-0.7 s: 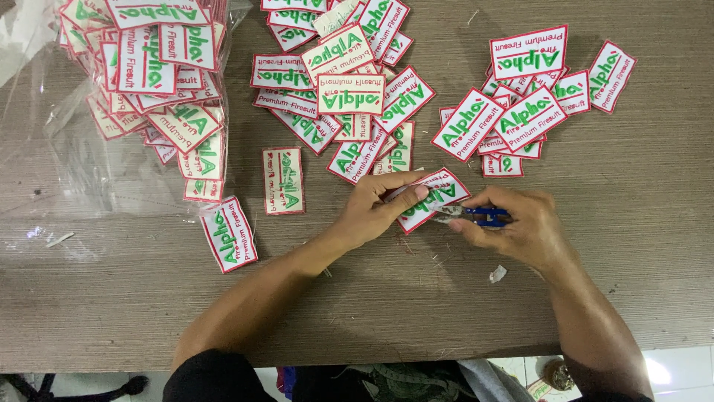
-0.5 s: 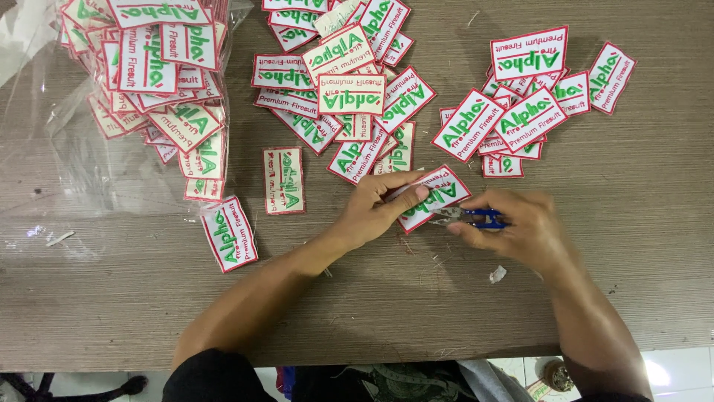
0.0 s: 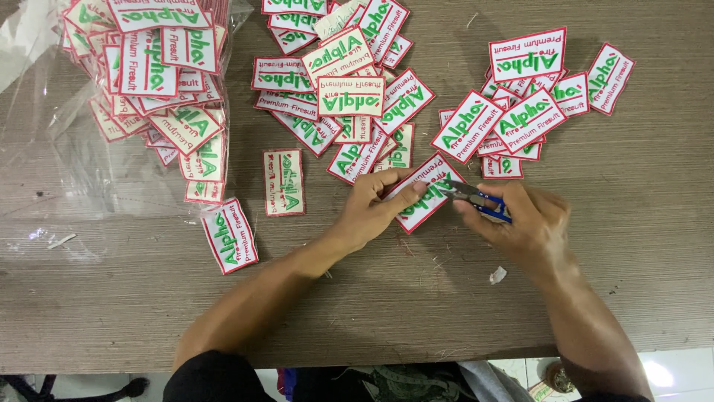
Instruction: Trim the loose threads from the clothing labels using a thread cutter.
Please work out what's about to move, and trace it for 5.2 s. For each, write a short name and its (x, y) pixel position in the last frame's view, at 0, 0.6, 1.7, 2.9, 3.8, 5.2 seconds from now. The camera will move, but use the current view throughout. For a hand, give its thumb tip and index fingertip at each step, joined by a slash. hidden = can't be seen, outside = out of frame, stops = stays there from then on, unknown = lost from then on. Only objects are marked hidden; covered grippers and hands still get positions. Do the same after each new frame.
red-bordered white Alpha clothing label: (424, 193) (427, 197) (424, 207) (418, 217) (420, 220) (417, 207)
blue-handled thread cutter: (477, 200) (479, 205) (501, 179) (480, 195) (461, 215) (511, 200)
left hand: (425, 185)/(428, 173) (429, 189)/(432, 182) (429, 201)/(434, 194) (435, 210)/(441, 192) (437, 215)/(440, 197) (431, 194)/(434, 175)
right hand: (463, 201)/(483, 191) (459, 208)/(476, 193) (487, 183)/(495, 160) (474, 193)/(477, 178) (458, 204)/(454, 201) (470, 213)/(483, 195)

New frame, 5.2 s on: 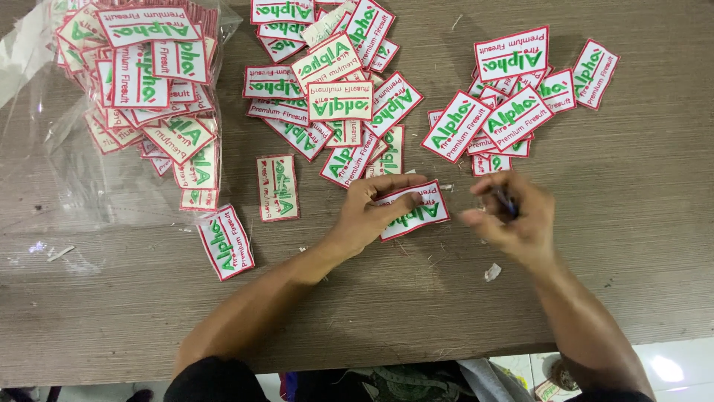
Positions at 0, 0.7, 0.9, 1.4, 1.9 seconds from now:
red-bordered white Alpha clothing label: (411, 210) (411, 198) (423, 205) (450, 199) (444, 192)
blue-handled thread cutter: (503, 200) (463, 223) (474, 186) (503, 179) (510, 182)
left hand: (423, 196)/(426, 178) (419, 184)/(420, 172) (416, 197)/(422, 164) (433, 236)/(437, 216) (434, 213)/(425, 190)
right hand: (464, 214)/(476, 196) (424, 224)/(434, 206) (443, 182)/(445, 184) (475, 163)/(474, 175) (479, 166)/(479, 177)

